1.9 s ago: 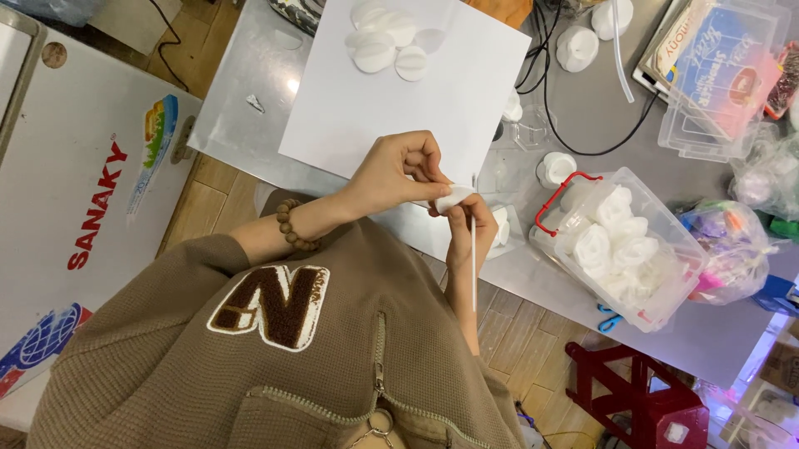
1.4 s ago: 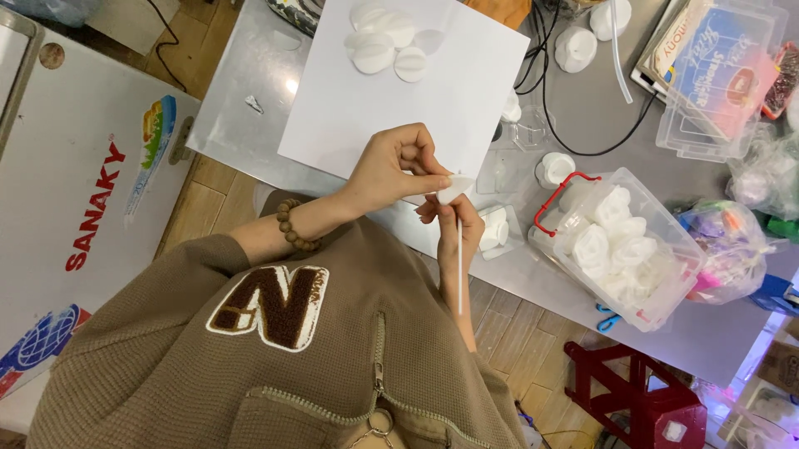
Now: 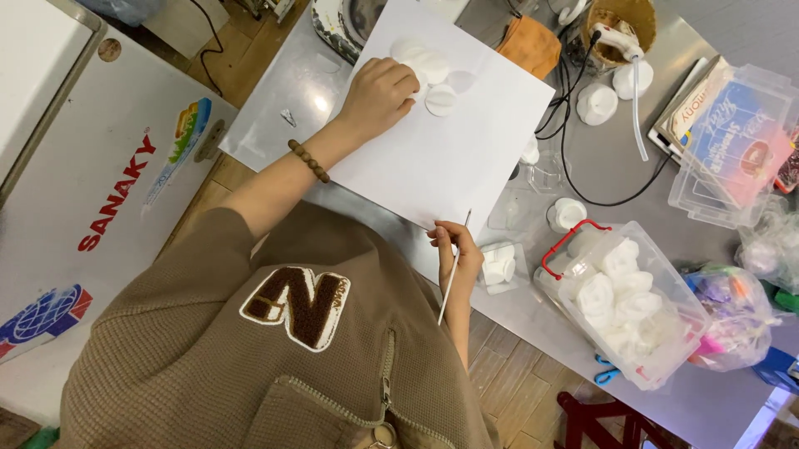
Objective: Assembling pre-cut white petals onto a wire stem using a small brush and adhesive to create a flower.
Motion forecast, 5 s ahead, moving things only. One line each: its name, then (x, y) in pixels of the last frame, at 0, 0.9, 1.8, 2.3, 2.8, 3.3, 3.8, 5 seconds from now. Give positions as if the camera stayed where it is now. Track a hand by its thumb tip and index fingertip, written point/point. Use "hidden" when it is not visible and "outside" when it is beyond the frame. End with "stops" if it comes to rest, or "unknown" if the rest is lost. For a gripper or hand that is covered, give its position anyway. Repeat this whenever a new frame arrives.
small white-handled brush: (453, 268) (476, 269) (581, 200) (582, 202) (581, 239) (483, 257) (479, 268) (511, 255)
white square board: (431, 125) (431, 125) (448, 125) (458, 129) (447, 140) stops
white petal: (409, 95) (429, 127) (429, 127) (429, 127) (429, 127) (429, 127) (429, 127) hidden
left hand: (410, 97)/(410, 92) (413, 130)/(426, 92) (417, 208)/(424, 173) (414, 209)/(421, 176) (407, 193)/(407, 174) (442, 107)/(447, 96) (455, 117)/(459, 105) (486, 193)/(497, 187)
right hand: (439, 227)/(437, 224) (467, 225)/(469, 213) (570, 182)/(555, 192) (574, 188)/(568, 190) (576, 216)/(580, 222) (486, 221)/(487, 207) (488, 234)/(489, 221) (499, 211)/(498, 213)

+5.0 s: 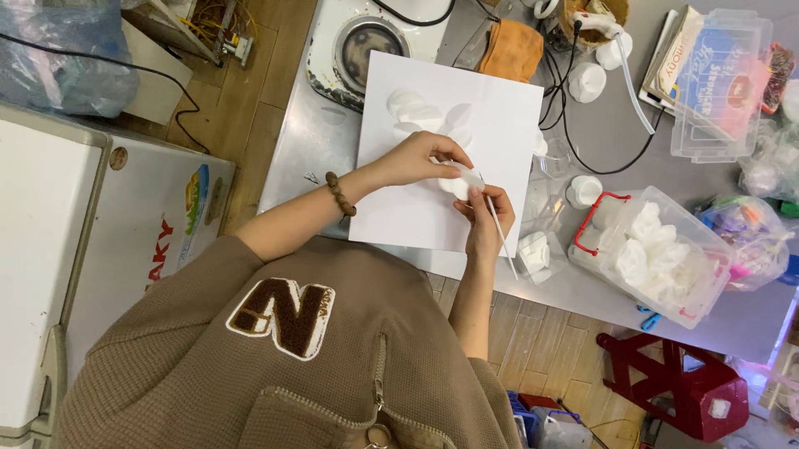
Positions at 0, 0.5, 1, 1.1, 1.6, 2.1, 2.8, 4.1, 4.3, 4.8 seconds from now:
small white-handled brush: (498, 228) (526, 249) (512, 235) (508, 236) (504, 235) (497, 239) (516, 247) (550, 278) (544, 280) (538, 277)
white petal: (471, 178) (500, 195) (473, 198) (466, 200) (452, 209) (453, 184) (461, 231) (444, 213) (452, 218) (458, 219)
left hand: (457, 174)/(466, 166) (476, 162)/(480, 143) (458, 190)/(465, 184) (453, 191)/(459, 186) (429, 200)/(443, 196) (431, 185)/(442, 171) (438, 252)/(441, 233) (420, 214)/(451, 199) (434, 225)/(452, 202) (440, 234)/(454, 205)
right hand: (476, 188)/(476, 190) (508, 203)/(509, 199) (486, 198)/(487, 195) (476, 198)/(481, 198) (476, 210)/(474, 206) (472, 204)/(472, 190) (472, 218)/(477, 216) (536, 255)/(507, 233) (514, 245)/(511, 234) (501, 232)/(499, 227)

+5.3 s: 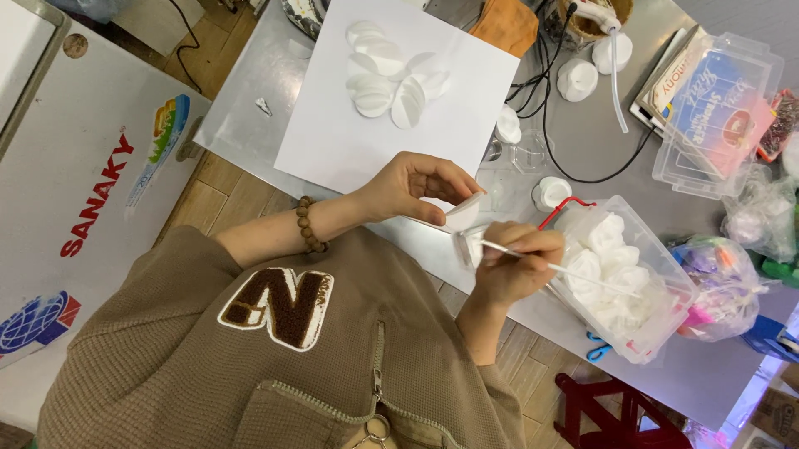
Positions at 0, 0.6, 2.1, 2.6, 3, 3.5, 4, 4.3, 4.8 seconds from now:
small white-handled brush: (549, 266) (550, 180) (490, 225) (485, 233) (489, 234) (488, 231) (484, 233) (489, 228) (499, 249)
white petal: (464, 213) (411, 209) (433, 202) (434, 200) (434, 199) (434, 200) (435, 199) (435, 199) (442, 199)
left hand: (443, 225)/(465, 197) (418, 229)/(429, 204) (417, 214)/(470, 170) (418, 210)/(470, 168) (419, 210)/(471, 167) (419, 211)/(470, 168) (421, 211)/(472, 167) (420, 211)/(471, 168) (428, 219)/(478, 165)
right hand: (538, 265)/(518, 245) (541, 167)/(538, 165) (463, 200)/(459, 202) (456, 210)/(451, 210) (457, 210)/(452, 213) (461, 205)/(456, 211) (453, 211)/(448, 216) (460, 206)/(454, 211) (512, 216)/(497, 204)

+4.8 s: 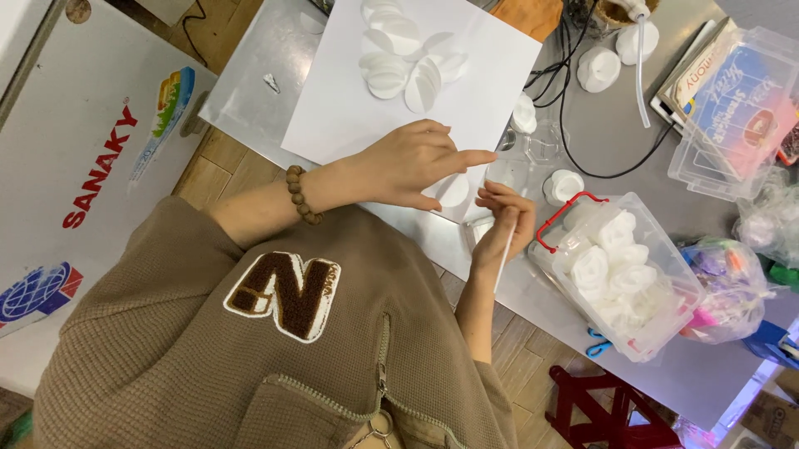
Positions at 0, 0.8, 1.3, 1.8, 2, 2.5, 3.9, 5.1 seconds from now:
small white-handled brush: (507, 244) (501, 237) (512, 235) (507, 239) (508, 239) (509, 237) (504, 238) (500, 229)
white petal: (453, 191) (476, 197) (491, 188) (484, 183) (486, 181) (488, 180) (491, 179) (474, 184)
white petal: hidden hidden (458, 122) (483, 173) (487, 174) (489, 175) (491, 176) (474, 184)
left hand: (437, 210)/(493, 157) (469, 94)/(454, 77) (472, 127)/(459, 125) (469, 168)/(462, 172) (471, 169)/(464, 174) (472, 171)/(465, 175) (478, 182)/(484, 174) (468, 189)/(472, 166)
right hand: (523, 211)/(508, 198) (485, 205)/(482, 203) (498, 199)/(495, 195) (491, 199)/(492, 194) (493, 195)/(493, 192) (492, 193)/(493, 190) (491, 191)/(492, 191) (472, 191)/(496, 207)

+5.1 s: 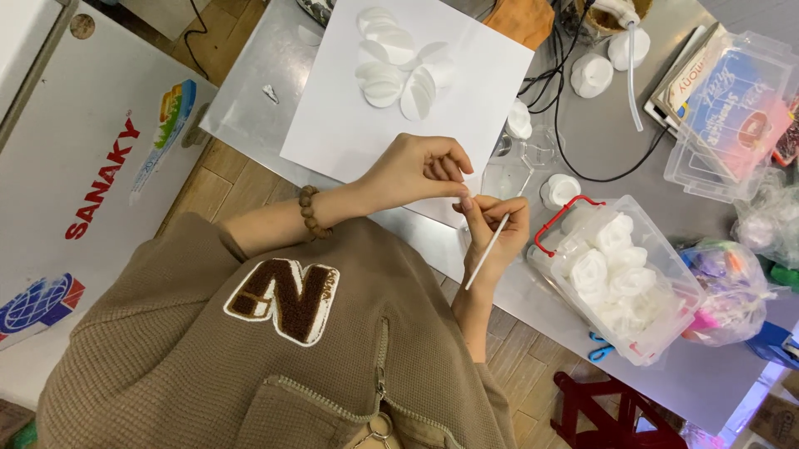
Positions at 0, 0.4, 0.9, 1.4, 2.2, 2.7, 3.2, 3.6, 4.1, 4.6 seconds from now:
small white-handled brush: (497, 233) (484, 231) (467, 217) (460, 213) (459, 213) (459, 213) (467, 205) (479, 220) (487, 225) (484, 226)
white petal: (469, 190) (445, 202) (433, 190) (422, 178) (422, 178) (422, 178) hidden hidden hidden hidden
white petal: (469, 190) (445, 202) (433, 190) (422, 178) (422, 178) (422, 178) hidden hidden hidden hidden
white petal: hidden hidden hidden hidden (384, 113) (383, 112) (422, 175) (435, 191) (447, 204) (448, 214)
left hand: (463, 194)/(467, 172) (457, 191)/(455, 187) (413, 130)/(410, 123) (369, 99)/(360, 92) (378, 122)/(369, 119) (381, 121)/(370, 113) (410, 169)/(410, 158) (428, 185)/(426, 171) (435, 193)/(438, 187) (431, 204)/(442, 202)
right hand: (468, 196)/(492, 212) (450, 203)/(474, 216) (442, 194)/(460, 203) (440, 190)/(450, 190) (441, 190)/(449, 187) (440, 189)/(447, 185) (447, 176)/(445, 161) (446, 194)/(447, 189) (468, 218)/(458, 198) (456, 216)/(457, 210)

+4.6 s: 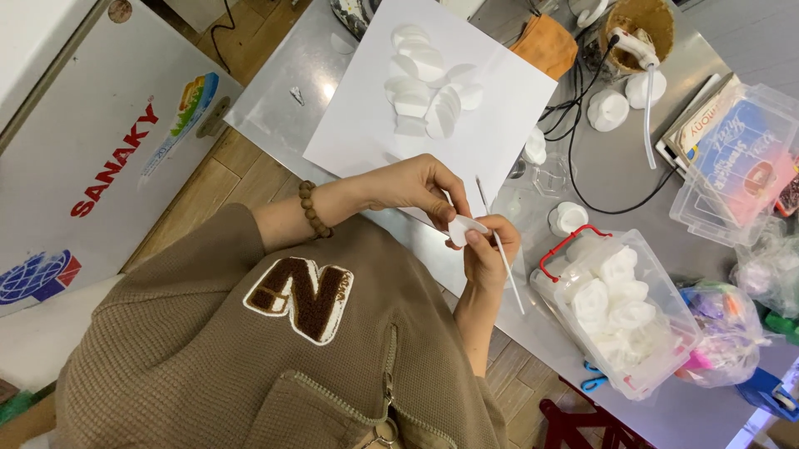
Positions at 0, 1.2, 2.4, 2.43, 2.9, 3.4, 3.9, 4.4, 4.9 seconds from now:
small white-handled brush: (499, 244) (475, 241) (508, 253) (508, 253) (506, 252) (512, 258) (506, 255) (503, 257) (495, 264)
white petal: (467, 229) (459, 206) (475, 206) (475, 207) (475, 234) (480, 225) (479, 240) (472, 221) (472, 214)
left hand: (454, 218)/(464, 217) (446, 210)/(452, 194) (469, 191)/(472, 188) (469, 193)/(472, 190) (469, 214)/(472, 215) (470, 211)/(476, 207) (469, 212)/(479, 219) (466, 199)/(472, 201) (460, 242)/(473, 191)
right hand: (472, 232)/(473, 226) (461, 225)/(475, 183) (484, 226)/(485, 208) (485, 226)/(486, 208) (496, 241)/(489, 236) (493, 225)/(491, 225) (499, 254)/(489, 244) (494, 237)/(487, 230) (483, 223)/(483, 221)

